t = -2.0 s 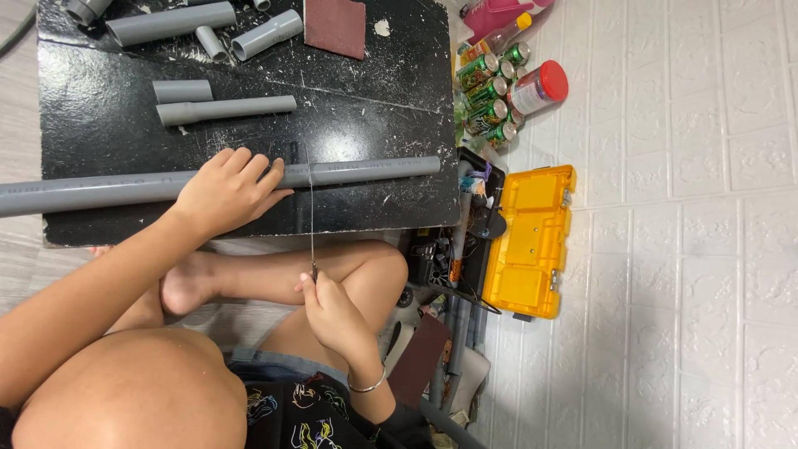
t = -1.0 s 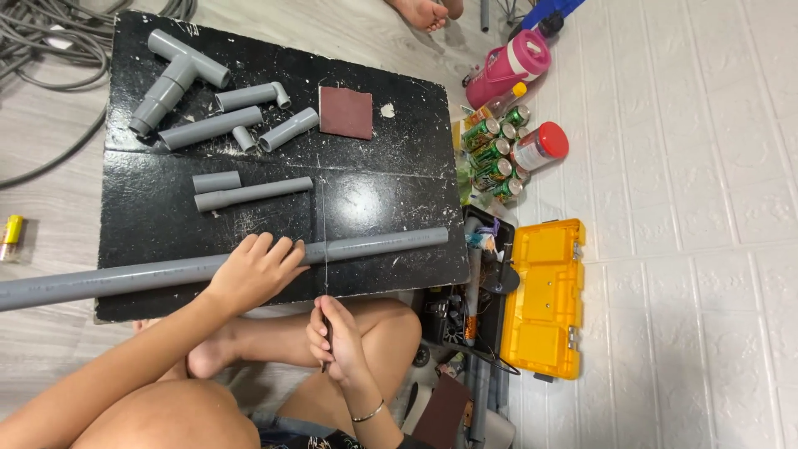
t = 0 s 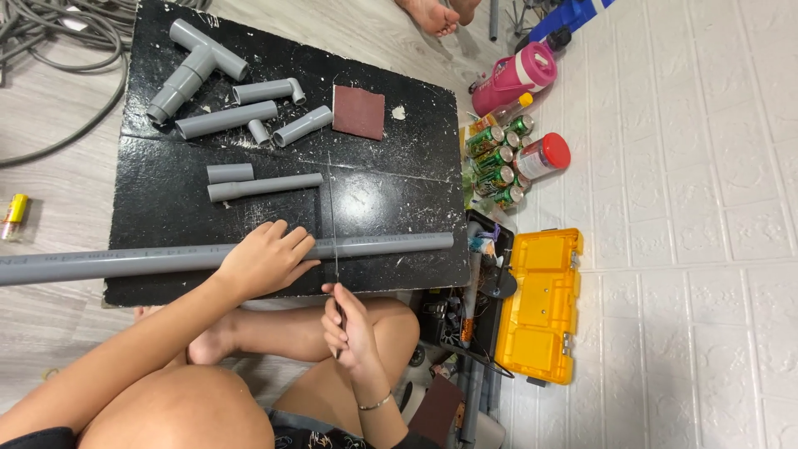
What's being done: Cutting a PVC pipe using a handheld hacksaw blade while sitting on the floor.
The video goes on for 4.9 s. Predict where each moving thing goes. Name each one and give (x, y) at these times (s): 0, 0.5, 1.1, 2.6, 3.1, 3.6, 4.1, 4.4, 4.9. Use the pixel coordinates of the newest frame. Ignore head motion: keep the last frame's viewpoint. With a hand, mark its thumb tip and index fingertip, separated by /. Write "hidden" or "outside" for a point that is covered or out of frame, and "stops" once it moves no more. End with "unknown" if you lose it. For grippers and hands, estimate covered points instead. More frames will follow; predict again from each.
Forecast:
hacksaw blade: (337, 259) (341, 302) (340, 256) (340, 292) (339, 269) (339, 286) (337, 264) (338, 306) (334, 318)
left hand: (314, 258)/(300, 245) (314, 259)/(299, 240) (315, 260)/(306, 239) (316, 258)/(310, 237) stops
right hand: (343, 288)/(326, 287) (350, 349)/(332, 347) (345, 284)/(330, 289) (343, 335)/(329, 345) (343, 303)/(328, 313) (347, 324)/(332, 335) (343, 299)/(326, 308) (347, 347)/(330, 356) (340, 357)/(327, 372)

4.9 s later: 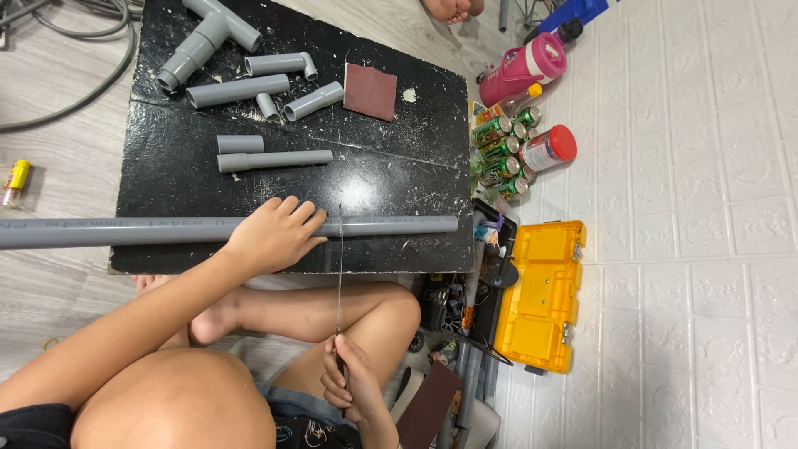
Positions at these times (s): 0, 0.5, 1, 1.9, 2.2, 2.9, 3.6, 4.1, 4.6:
hacksaw blade: (339, 297) (342, 255) (341, 265) (342, 245) (339, 279) (340, 243) (342, 285) (339, 255) (341, 297)
right hand: (344, 336)/(331, 350) (349, 290)/(329, 297) (346, 302)/(329, 312) (348, 272)/(335, 280) (342, 324)/(331, 334) (346, 271)/(337, 281) (352, 327)/(339, 336) (346, 286)/(335, 295) (347, 337)/(334, 352)

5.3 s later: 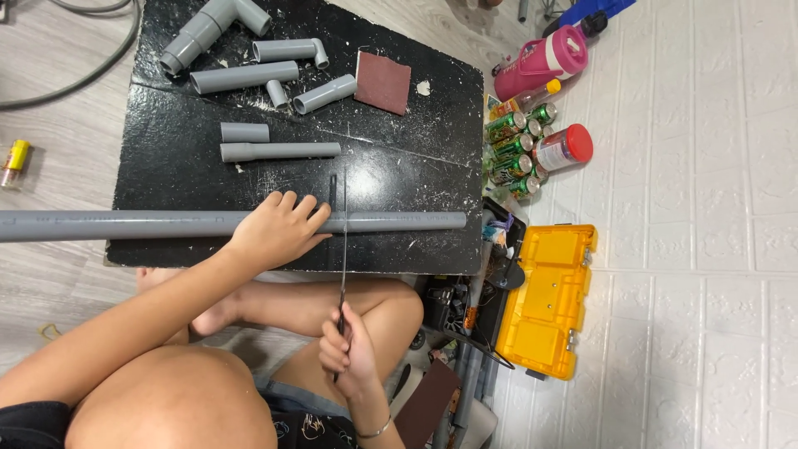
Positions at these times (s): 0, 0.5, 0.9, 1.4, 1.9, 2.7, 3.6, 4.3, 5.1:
long grey PVC pipe: (212, 224) (214, 224) (218, 223) (213, 224) (214, 223) (213, 224) (214, 225) (229, 233) (239, 246)
hacksaw blade: (344, 264) (345, 279) (346, 249) (345, 277) (346, 243) (348, 266) (347, 276) (353, 230) (376, 268)
left hand: (325, 229)/(318, 203) (323, 234)/(316, 209) (323, 234)/(322, 207) (325, 235)/(324, 209) (322, 231)/(316, 210) (323, 236)/(324, 210) (323, 235)/(324, 207) (331, 235)/(330, 212) (343, 229)/(333, 209)
right hand: (349, 306)/(338, 317) (353, 319)/(341, 331) (350, 280)/(341, 291) (349, 321)/(338, 335) (352, 274)/(343, 287) (355, 304)/(352, 332) (352, 318)/(352, 346) (349, 283)/(350, 279) (381, 326)/(379, 338)

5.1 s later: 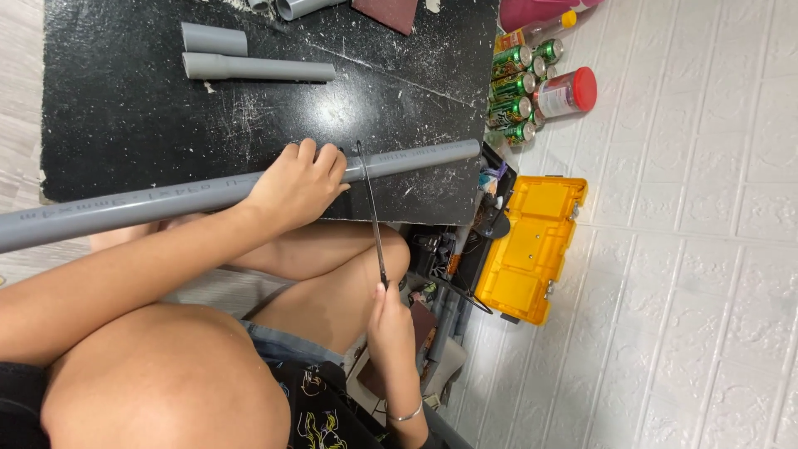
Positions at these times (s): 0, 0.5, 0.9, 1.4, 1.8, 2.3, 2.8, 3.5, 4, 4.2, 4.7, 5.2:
hacksaw blade: (375, 227) (361, 157) (376, 229) (359, 161) (362, 164) (362, 164) (368, 192) (382, 243) (375, 241) (376, 239) (366, 238) (367, 235)
right hand: (379, 290)/(375, 301) (366, 212)/(377, 212) (381, 289)/(387, 282) (368, 220)/(377, 216) (363, 226)/(377, 219) (361, 228)/(376, 223) (371, 252)/(374, 249) (380, 304)/(372, 304) (375, 298)/(368, 316) (379, 300)/(376, 290) (359, 300)/(354, 307) (362, 296)/(363, 296)

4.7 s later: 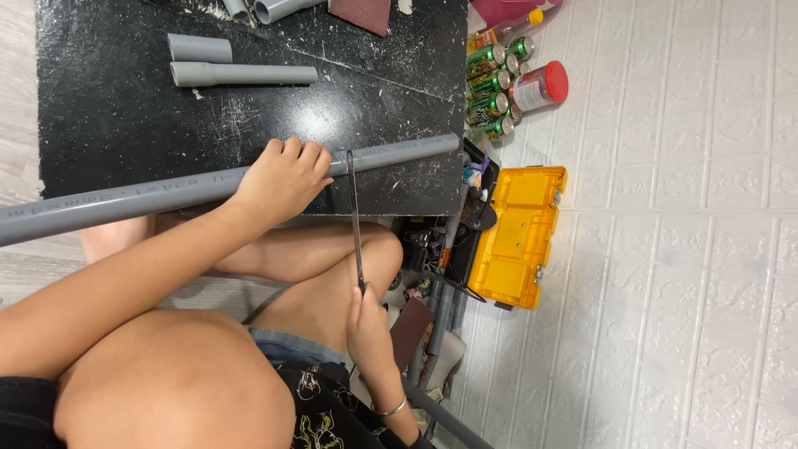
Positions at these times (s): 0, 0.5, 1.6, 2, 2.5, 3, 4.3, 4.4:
hacksaw blade: (357, 233) (357, 231) (354, 172) (354, 178) (353, 169) (353, 167) (346, 159) (345, 157)
right hand: (354, 293)/(349, 301) (357, 289)/(358, 290) (354, 237)/(362, 233) (359, 236)/(366, 232) (346, 228)/(354, 222) (352, 225)/(360, 223) (359, 225)/(358, 227) (358, 221)/(362, 220)

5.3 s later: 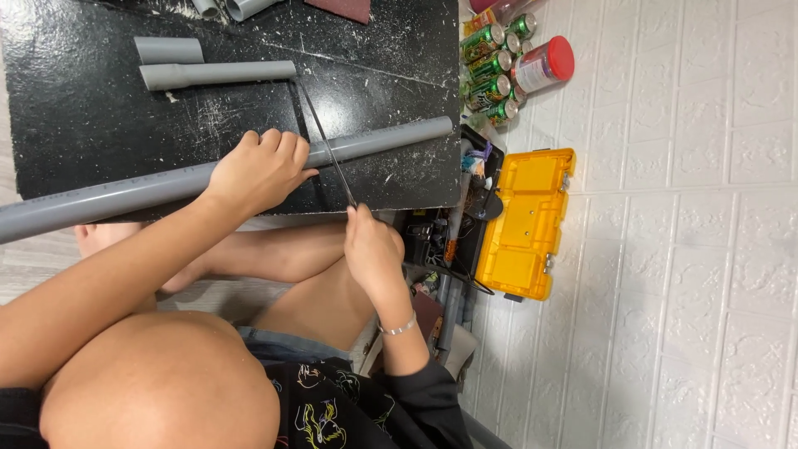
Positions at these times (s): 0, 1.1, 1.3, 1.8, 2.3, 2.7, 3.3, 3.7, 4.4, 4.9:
hacksaw blade: (330, 152) (324, 149) (330, 169) (331, 165) (328, 167) (335, 218) (330, 175) (330, 177) (327, 168) (324, 162)
left hand: (312, 165)/(292, 139) (310, 174)/(287, 150) (311, 176)/(287, 152) (307, 175)/(291, 149) (310, 172)/(286, 151) (305, 171)/(288, 149) (303, 177)/(299, 157) (309, 176)/(296, 154) (305, 173)/(289, 148) (306, 173)/(287, 147)
right hand: (350, 209)/(357, 219) (336, 208)/(344, 212) (340, 227)/(351, 226) (347, 220)/(352, 221) (341, 226)/(351, 223) (344, 276)/(348, 279) (339, 237)/(342, 244) (330, 238)/(333, 241) (329, 219)/(327, 225) (329, 219)/(330, 221)

